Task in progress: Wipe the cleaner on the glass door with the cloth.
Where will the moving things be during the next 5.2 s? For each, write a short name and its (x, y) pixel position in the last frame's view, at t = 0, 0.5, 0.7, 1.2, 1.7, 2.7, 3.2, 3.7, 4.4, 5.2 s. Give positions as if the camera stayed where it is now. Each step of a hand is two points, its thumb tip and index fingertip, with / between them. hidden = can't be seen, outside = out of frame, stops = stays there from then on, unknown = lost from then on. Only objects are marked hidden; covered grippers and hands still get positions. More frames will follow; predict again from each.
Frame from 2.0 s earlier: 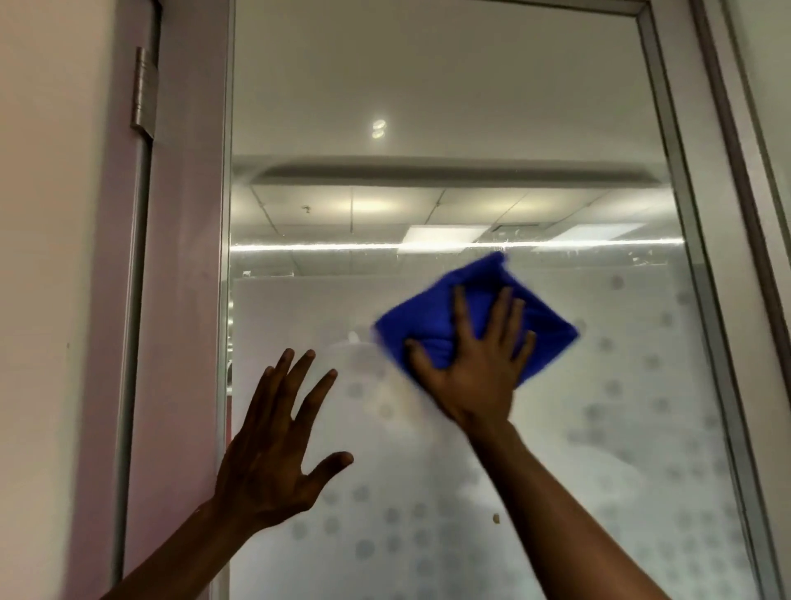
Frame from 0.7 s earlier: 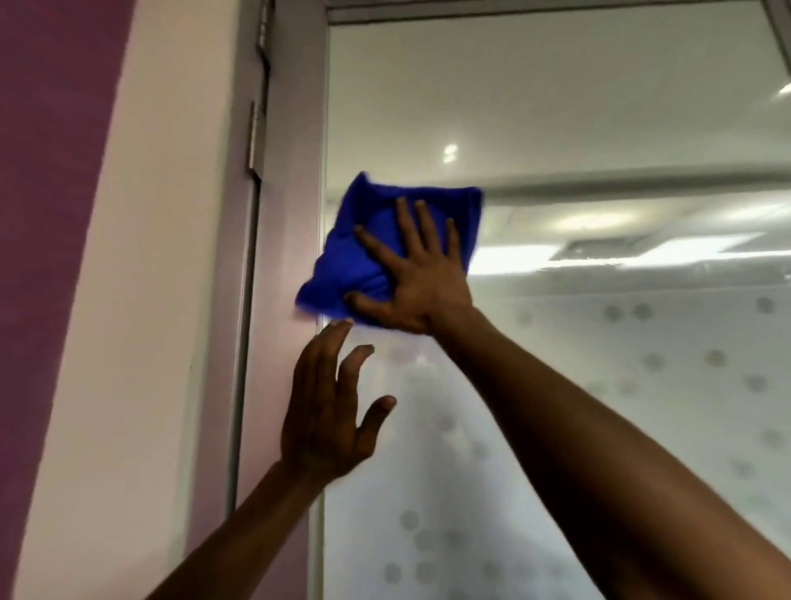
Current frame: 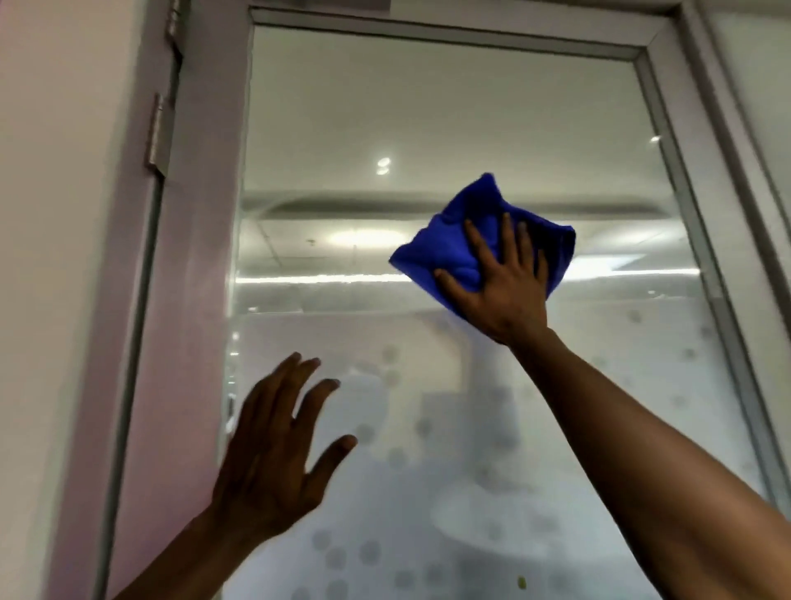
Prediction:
blue cloth: (486, 251) (688, 410) (713, 375) (487, 581) (648, 458) outside outside outside (444, 469) (407, 393)
left hand: (349, 432)/(334, 384) (391, 399)/(364, 350) (395, 401)/(369, 352) (385, 395)/(366, 353) (393, 400)/(370, 354) (397, 403)/(370, 357) (395, 403)/(372, 356) (393, 404)/(371, 362) (390, 403)/(369, 357) (384, 398)/(362, 348)
right hand: (443, 274)/(473, 224) (629, 419)/(662, 374) (655, 371)/(691, 334) outside/(454, 549) (587, 457)/(622, 419) outside (496, 590)/(467, 586) outside (448, 515)/(447, 450) (403, 422)/(382, 389)

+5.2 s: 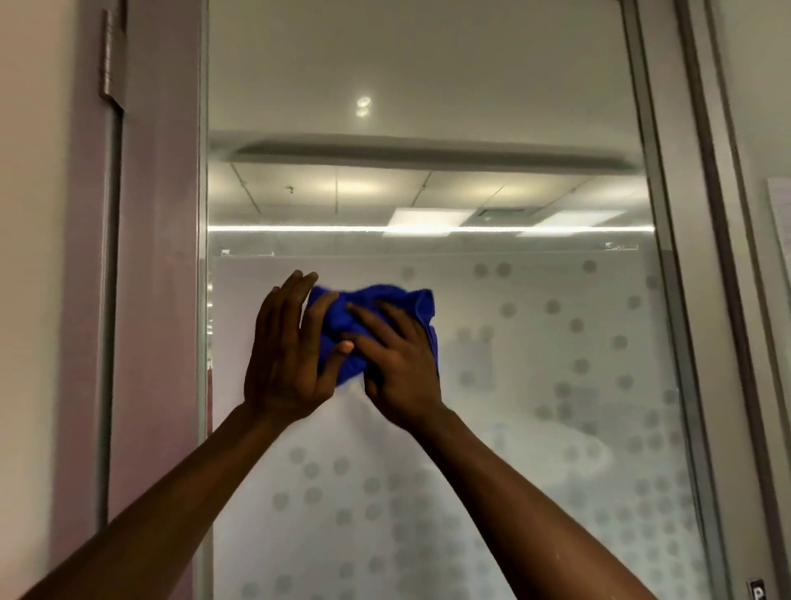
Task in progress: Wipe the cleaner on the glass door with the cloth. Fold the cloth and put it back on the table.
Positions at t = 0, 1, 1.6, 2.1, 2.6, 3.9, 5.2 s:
blue cloth: (371, 332) (276, 347) (603, 523) (511, 500) outside outside hidden
left hand: (347, 334)/(328, 289) (253, 375)/(241, 328) (376, 471)/(363, 422) (403, 511)/(380, 439) outside/(409, 536) outside unknown
right hand: (367, 357)/(347, 327) (249, 394)/(233, 376) (598, 509)/(593, 488) (512, 533)/(506, 477) outside outside unknown

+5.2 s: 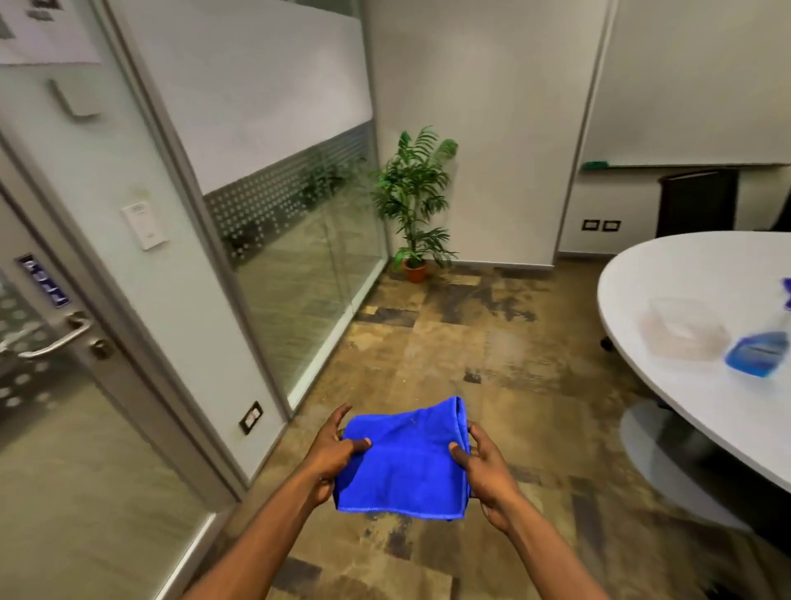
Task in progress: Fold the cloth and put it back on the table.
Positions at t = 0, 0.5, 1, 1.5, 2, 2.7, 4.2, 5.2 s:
blue cloth: (404, 463) (495, 416) (541, 358) (609, 347) (670, 311) (695, 300) (681, 308) (681, 311)
blue spray bottle: (766, 340) (766, 340) (766, 340) (766, 340) (766, 340) (766, 340) (766, 340) (765, 288)
left hand: (371, 447)/(355, 406) (457, 387)/(444, 362) (506, 327)/(488, 302) (575, 325)/(589, 309) (637, 286)/(641, 284) (674, 290)/(664, 276) (697, 311)/(698, 312) (767, 283)/(756, 277)
right hand: (449, 446)/(447, 426) (535, 416)/(545, 392) (584, 354)/(590, 334) (649, 361)/(661, 341) (710, 318)/(721, 312) (732, 296)/(747, 282) (707, 314)/(706, 313) (764, 292)/(777, 283)

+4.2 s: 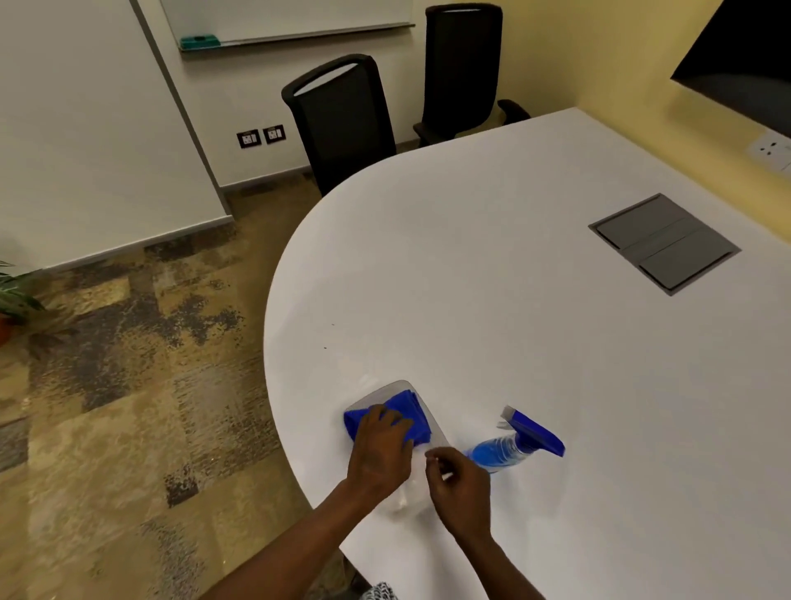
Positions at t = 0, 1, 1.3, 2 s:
blue spray bottle: (509, 447) (491, 432) (429, 461) (426, 480)
left hand: (410, 440)/(410, 424) (495, 446)/(474, 418) (429, 477)/(413, 454) (350, 487)/(333, 465)
right hand: (425, 460)/(425, 462) (494, 456)/(502, 417) (432, 479)/(436, 450) (475, 429)/(465, 421)

